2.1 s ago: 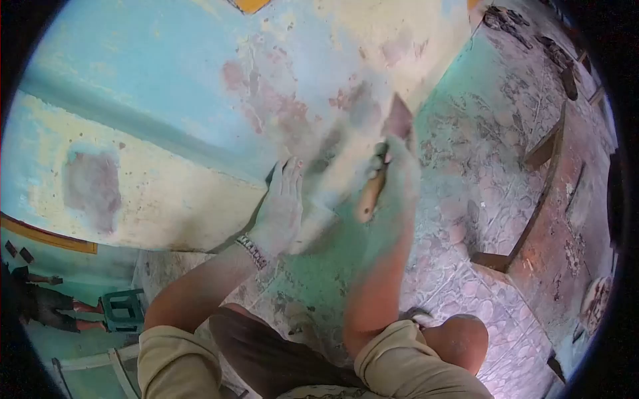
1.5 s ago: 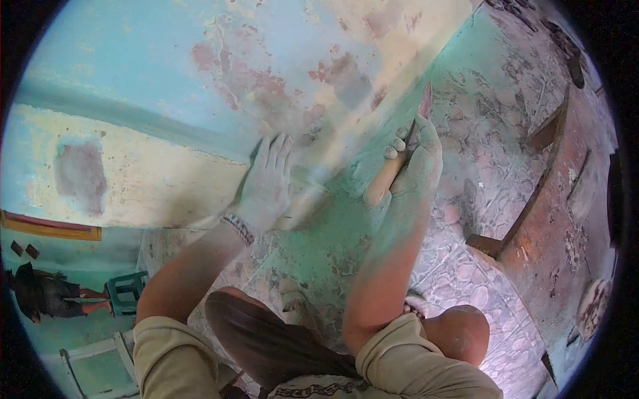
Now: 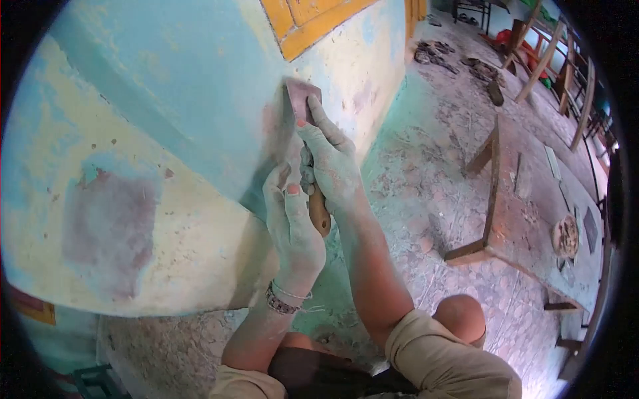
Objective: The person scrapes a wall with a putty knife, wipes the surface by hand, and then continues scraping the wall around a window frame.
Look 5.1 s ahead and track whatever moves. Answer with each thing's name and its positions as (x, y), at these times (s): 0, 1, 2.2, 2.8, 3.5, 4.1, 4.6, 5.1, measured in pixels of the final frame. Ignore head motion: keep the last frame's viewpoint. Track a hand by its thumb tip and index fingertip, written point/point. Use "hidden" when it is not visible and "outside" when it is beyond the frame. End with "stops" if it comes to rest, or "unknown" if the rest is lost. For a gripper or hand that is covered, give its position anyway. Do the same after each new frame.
putty knife with wooden handle: (310, 158) (294, 162) (316, 159) (318, 145) (317, 153) (314, 158) (308, 157) (311, 141)
left hand: (288, 185)/(288, 168) (299, 196)/(282, 183) (334, 201)/(305, 180) (344, 171)/(315, 156) (339, 181)/(297, 164) (343, 189)/(297, 175) (330, 192)/(295, 177) (338, 167)/(302, 157)
right hand: (304, 125)/(312, 105) (282, 140)/(280, 97) (290, 121)/(297, 99) (290, 112)/(298, 90) (288, 108)/(298, 87) (284, 120)/(292, 93) (284, 121)/(291, 92) (284, 113)/(292, 85)

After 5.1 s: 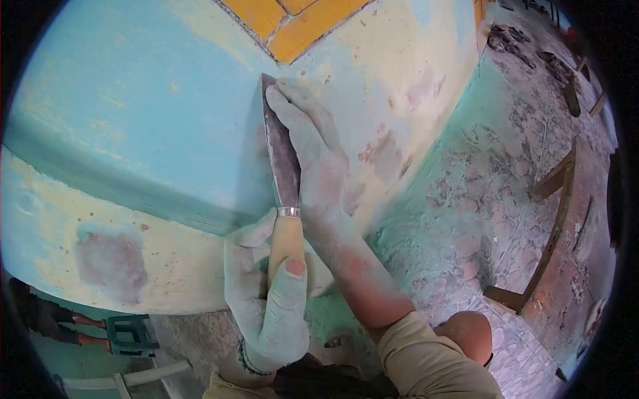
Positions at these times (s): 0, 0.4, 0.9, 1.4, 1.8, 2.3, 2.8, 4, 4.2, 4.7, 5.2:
putty knife with wooden handle: (288, 195) (286, 211) (283, 195) (280, 190) (275, 205) (286, 196) (276, 186) (259, 224) (262, 214) (269, 192) (270, 174)
left hand: (293, 255)/(273, 217) (301, 271)/(273, 230) (285, 267)/(263, 222) (268, 259)/(263, 217) (268, 271)/(256, 222) (284, 268)/(272, 215) (274, 268)/(265, 219) (256, 285)/(238, 234) (259, 276)/(241, 223) (257, 260)/(249, 210) (256, 257)/(249, 211)
right hand: (270, 145)/(275, 107) (266, 148)/(272, 107) (267, 137)/(270, 93) (269, 137)/(276, 86) (270, 147)/(270, 99) (278, 134)/(282, 88) (259, 148)/(268, 101) (255, 145)/(254, 107) (256, 154)/(253, 110) (264, 137)/(266, 92) (267, 123)/(272, 81)

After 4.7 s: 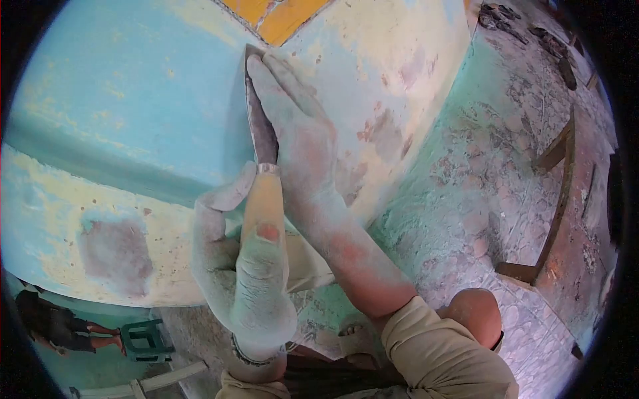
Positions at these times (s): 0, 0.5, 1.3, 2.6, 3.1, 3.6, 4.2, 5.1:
putty knife with wooden handle: (267, 160) (266, 142) (287, 175) (296, 159) (285, 191) (275, 197) (271, 197) (285, 182)
left hand: (256, 220)/(248, 178) (254, 219)/(248, 180) (303, 246)/(283, 197) (308, 211)/(293, 167) (299, 251)/(273, 198) (287, 258)/(270, 212) (284, 265)/(262, 210) (291, 252)/(272, 210)
right hand: (260, 112)/(257, 69) (261, 99)/(263, 59) (271, 131)/(277, 86) (280, 118)/(288, 75) (273, 138)/(279, 88) (264, 139)/(265, 98) (264, 141)/(265, 96) (277, 139)/(275, 98)

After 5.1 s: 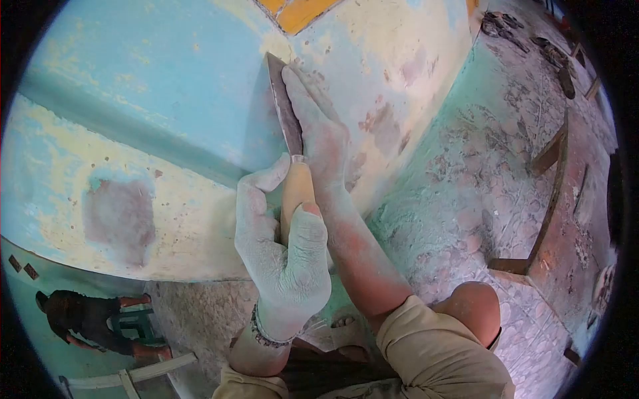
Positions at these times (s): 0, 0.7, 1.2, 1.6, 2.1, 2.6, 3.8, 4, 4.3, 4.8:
putty knife with wooden handle: (296, 152) (369, 167) (273, 176) (281, 176) (292, 169) (296, 170) (304, 161) (302, 151) (301, 150) (296, 134)
left hand: (300, 211)/(283, 175) (375, 237)/(346, 192) (304, 240)/(269, 193) (301, 231)/(276, 191) (318, 223)/(284, 180) (331, 240)/(282, 192) (327, 229)/(290, 189) (326, 217)/(289, 181) (326, 215)/(289, 179) (317, 196)/(275, 158)
right hand: (288, 115)/(289, 78) (332, 129)/(333, 96) (306, 137)/(310, 101) (276, 111)/(260, 133) (281, 94)/(265, 119) (280, 91)/(265, 114) (291, 83)/(282, 94) (288, 81)/(281, 92) (289, 72)/(278, 90) (285, 58)/(273, 76)

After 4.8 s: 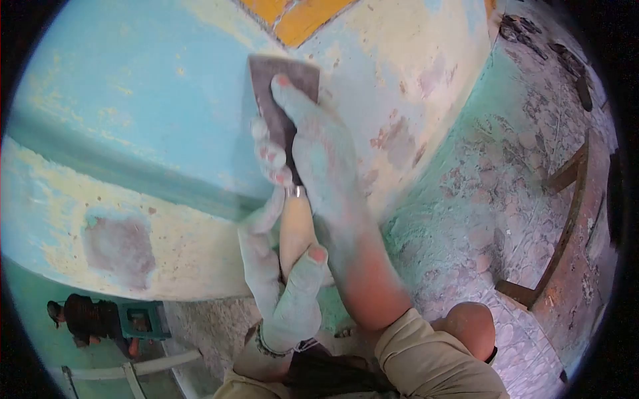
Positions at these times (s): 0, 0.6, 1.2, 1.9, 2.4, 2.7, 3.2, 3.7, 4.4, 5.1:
putty knife with wooden handle: (294, 176) (302, 172) (290, 178) (297, 201) (291, 198) (298, 196) (313, 187) (313, 197) (304, 174) (303, 193)
left hand: (314, 248)/(272, 196) (329, 245)/(285, 195) (313, 254)/(271, 202) (324, 256)/(280, 211) (313, 261)/(276, 216) (318, 260)/(285, 218) (330, 254)/(298, 215) (333, 255)/(301, 216) (327, 251)/(294, 211) (325, 257)/(284, 218)
right hand: (281, 82)/(268, 104) (286, 84)/(272, 108) (277, 85)/(260, 127) (284, 101)/(268, 139) (271, 108)/(258, 142) (276, 111)/(267, 144) (292, 103)/(286, 123) (293, 112)/(291, 116) (290, 75)/(274, 105) (278, 103)/(268, 128)

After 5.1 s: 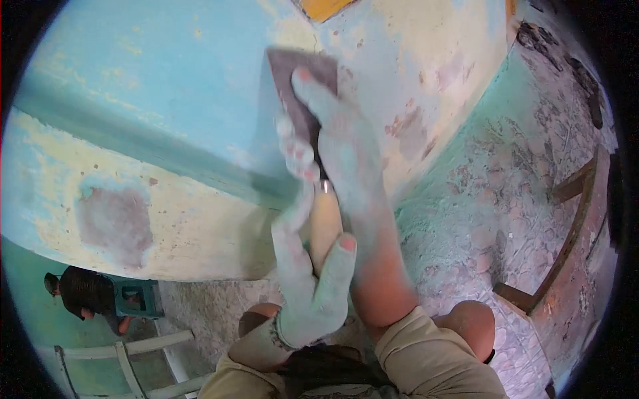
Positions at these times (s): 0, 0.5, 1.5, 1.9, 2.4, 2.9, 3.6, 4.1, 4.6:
putty knife with wooden handle: (321, 172) (323, 174) (318, 156) (322, 155) (338, 119) (451, 161) (440, 145) (383, 124) (384, 108)
left hand: (338, 242)/(296, 197) (345, 248)/(308, 206) (336, 225)/(296, 178) (345, 212)/(304, 163) (340, 189)/(315, 155) (345, 140)/(315, 115) (401, 186)/(389, 148) (391, 182)/(384, 162) (396, 199)/(387, 166)
right hand: (301, 73)/(288, 99) (309, 73)/(294, 111) (306, 60)/(293, 76) (304, 53)/(291, 79) (339, 31)/(323, 62) (468, 130)/(461, 129) (445, 97)/(437, 107) (367, 68)/(367, 66) (363, 56)/(362, 49)

